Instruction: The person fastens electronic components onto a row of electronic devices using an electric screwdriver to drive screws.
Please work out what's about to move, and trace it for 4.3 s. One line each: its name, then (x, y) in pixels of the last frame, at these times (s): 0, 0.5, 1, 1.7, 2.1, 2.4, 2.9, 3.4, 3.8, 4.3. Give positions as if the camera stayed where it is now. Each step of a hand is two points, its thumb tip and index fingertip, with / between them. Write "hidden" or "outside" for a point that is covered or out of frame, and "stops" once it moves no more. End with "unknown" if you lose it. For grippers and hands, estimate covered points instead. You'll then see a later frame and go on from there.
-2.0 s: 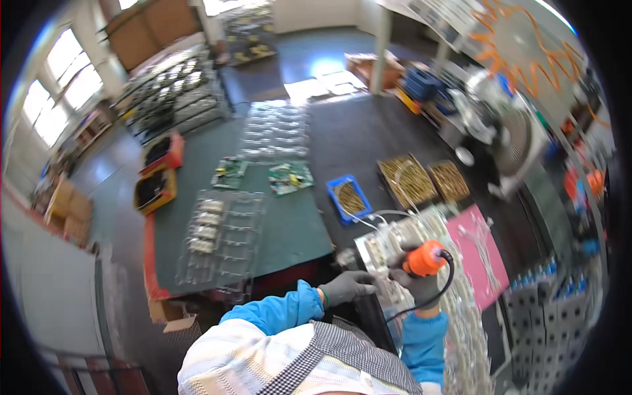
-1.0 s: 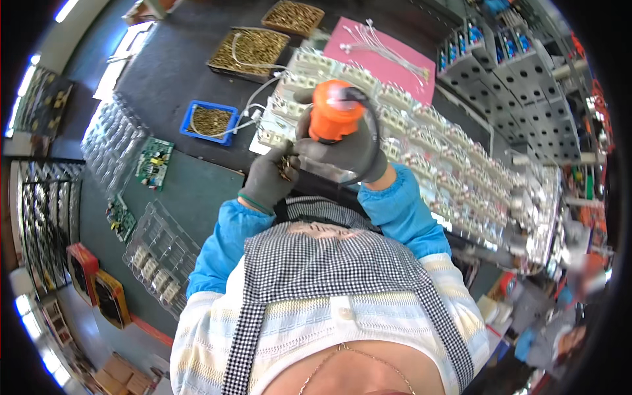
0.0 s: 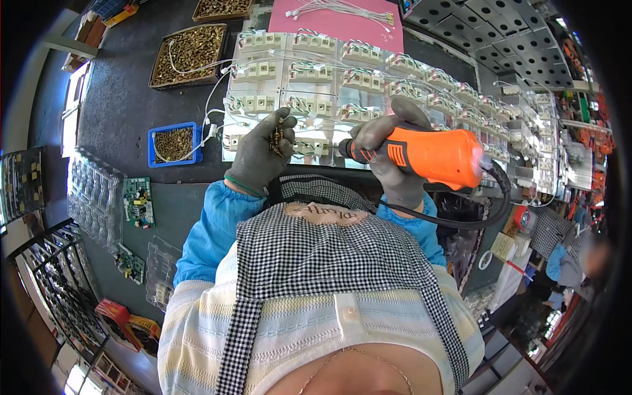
orange electric screwdriver: (415, 154) (395, 145) (387, 119) (368, 117) (458, 129) (459, 134) (442, 109) (425, 80) (401, 89) (389, 75)
handful of brass screws: (276, 139) (279, 132) (273, 140) (265, 147) (292, 154) (298, 152) (302, 147) hidden hidden hidden
left hand: (271, 115)/(286, 113) (269, 113)/(286, 107) (266, 117)/(280, 115) (260, 121)/(276, 118) (291, 124)/(309, 128) (303, 120)/(320, 128) (311, 113)/(323, 130) (295, 116)/(292, 93) (294, 116)/(291, 94) (289, 117)/(284, 96)
right hand: (371, 159)/(396, 98) (336, 167)/(354, 103) (331, 145)/(344, 93) (317, 145)/(329, 111) (480, 152)/(473, 66) (484, 139)/(477, 86) (468, 94)/(455, 76) (396, 71)/(418, 43) (345, 96)/(368, 52) (335, 86)/(360, 45)

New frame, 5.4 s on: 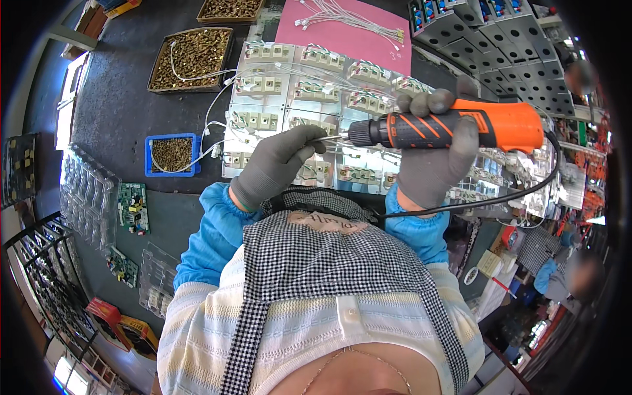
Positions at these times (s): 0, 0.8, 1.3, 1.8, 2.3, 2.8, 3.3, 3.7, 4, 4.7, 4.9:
orange electric screwdriver: (446, 129) (434, 130) (352, 71) (317, 71) (312, 57) (303, 58) (316, 54) (317, 56) (298, 70) (371, 90) (429, 121)
left hand: (311, 152)/(320, 135) (305, 150)/(307, 129) (275, 173)/(272, 155) (268, 184)/(265, 167) (250, 182)/(255, 172) (280, 150)/(273, 144) (283, 147)/(279, 147) (283, 151)/(276, 148) (272, 173)/(267, 155) (185, 189)/(186, 179) (180, 177)/(185, 167)
right hand: (465, 128)/(464, 81) (442, 118)/(444, 85) (296, 93)/(321, 42) (277, 112)/(278, 63) (277, 97)/(280, 53) (272, 103)/(270, 52) (283, 96)/(285, 47) (285, 100)/(285, 50) (271, 117)/(266, 68) (307, 122)/(314, 59) (386, 121)/(414, 73)

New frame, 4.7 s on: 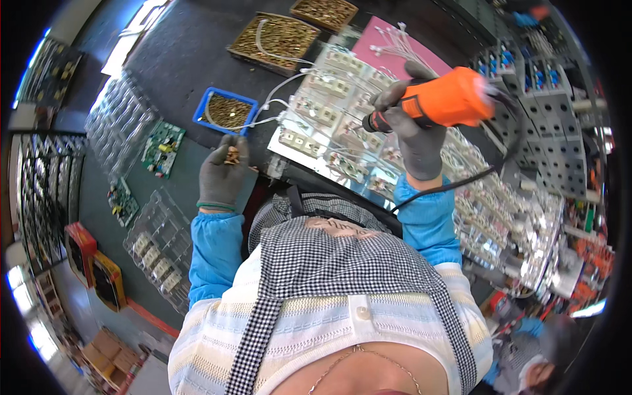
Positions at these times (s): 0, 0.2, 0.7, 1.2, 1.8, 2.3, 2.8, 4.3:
orange electric screwdriver: (433, 104) (467, 142) (451, 145) (435, 113) (437, 111) (467, 156) (452, 146) (392, 109)
handful of brass screws: (232, 155) (231, 152) hidden hidden hidden hidden hidden (267, 162)
left hand: (225, 147)/(230, 139) (227, 133)/(236, 127) (227, 126)/(238, 124) (230, 132)/(244, 128) (296, 157)/(299, 149) (338, 181)/(344, 165) (324, 171)/(329, 156) (270, 143)/(286, 140)
right hand: (380, 112)/(397, 69) (437, 132)/(464, 105) (418, 132)/(443, 114) (397, 119)/(415, 94) (402, 113)/(421, 88) (475, 156)/(471, 109) (463, 139)/(464, 109) (389, 102)/(403, 65)

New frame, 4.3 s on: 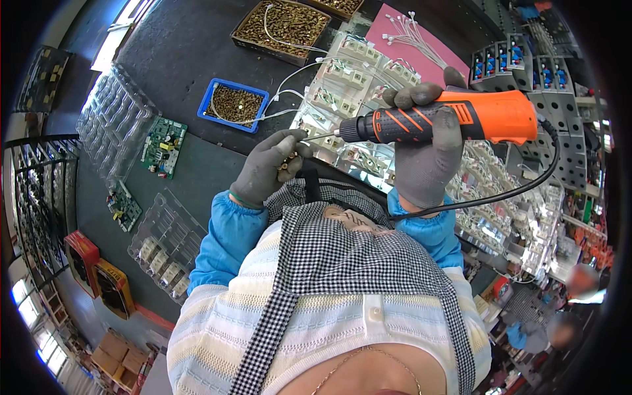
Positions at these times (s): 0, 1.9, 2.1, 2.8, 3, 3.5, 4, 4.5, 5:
orange electric screwdriver: (439, 119) (306, 78) (324, 73) (294, 81) (300, 75) (297, 77) (416, 115) (402, 151) (400, 117)
handful of brass screws: (286, 161) hidden hidden (268, 148) (275, 142) stops
left hand: (291, 141)/(305, 136) (302, 143)/(300, 124) (306, 140)/(302, 126) (273, 145)/(279, 127) (278, 145)/(284, 125) (276, 145)/(283, 127) (270, 122)/(284, 118) stops
right hand: (442, 115)/(448, 72) (275, 134)/(264, 76) (282, 120)/(282, 69) (269, 135)/(270, 72) (269, 131)/(269, 75) (268, 133)/(270, 78) (370, 130)/(389, 75) (344, 169)/(361, 109) (345, 146)/(363, 94)

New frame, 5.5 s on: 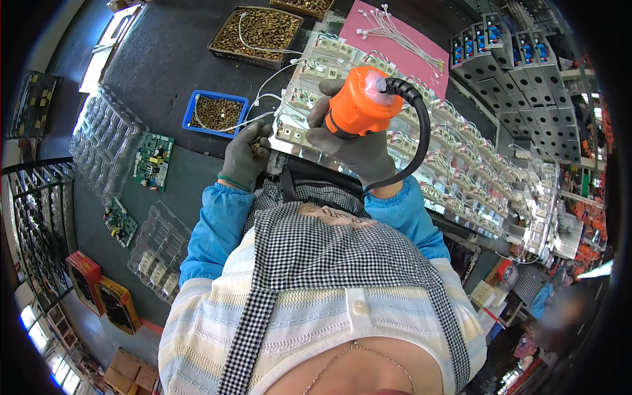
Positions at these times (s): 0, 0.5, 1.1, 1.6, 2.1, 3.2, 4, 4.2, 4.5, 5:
orange electric screwdriver: (360, 105) (363, 104) (447, 139) (443, 118) (421, 85) (425, 74) (400, 83) (400, 74) (421, 59) (390, 42)
handful of brass screws: (257, 145) (259, 165) (288, 158) hidden hidden hidden hidden hidden hidden (263, 102)
left hand: (253, 125)/(264, 121) (259, 141)/(270, 138) (297, 130)/(311, 137) (308, 122)/(317, 135) (281, 104)/(278, 81) (247, 94)/(254, 88) (285, 106)/(300, 89) (286, 106)/(300, 90) (285, 99)/(287, 88) (262, 80)/(280, 79)
right hand: (310, 140)/(320, 92) (313, 138)/(326, 84) (450, 136)/(462, 93) (460, 108)/(455, 85) (398, 74)/(418, 54) (406, 65)/(427, 41) (359, 89)/(380, 45) (348, 80)/(371, 43) (396, 59)/(414, 28) (398, 30)/(405, 4)

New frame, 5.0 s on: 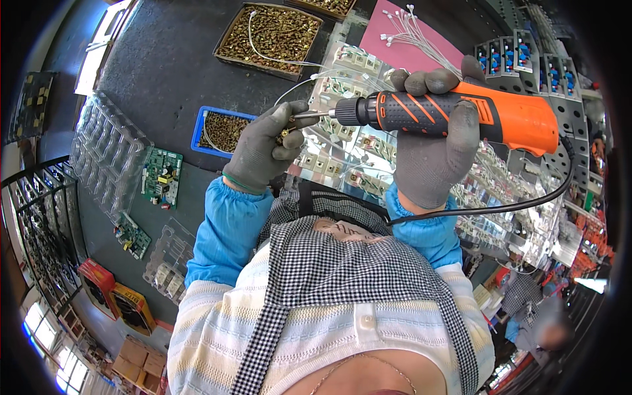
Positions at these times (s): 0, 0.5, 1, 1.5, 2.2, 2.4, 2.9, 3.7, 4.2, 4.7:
orange electric screwdriver: (446, 115) (438, 96) (412, 83) (412, 85) (395, 66) (382, 61) (361, 53) (350, 61) (342, 51) (350, 53)
left hand: (281, 108)/(301, 108) (276, 95)/(298, 103) (267, 99)/(290, 108) (291, 133)/(295, 122) (260, 122)/(260, 117) (294, 132)/(290, 106) (306, 135)/(298, 122) (310, 132)/(300, 117) (309, 133)/(296, 119) (309, 133)/(295, 119)
right hand: (461, 112)/(468, 60) (471, 80)/(462, 56) (433, 62)/(427, 37) (438, 65)/(421, 50) (349, 67)/(372, 32) (326, 74)/(354, 30) (307, 98)/(318, 39) (295, 103)/(309, 53) (294, 96)/(306, 50) (301, 94)/(314, 60)

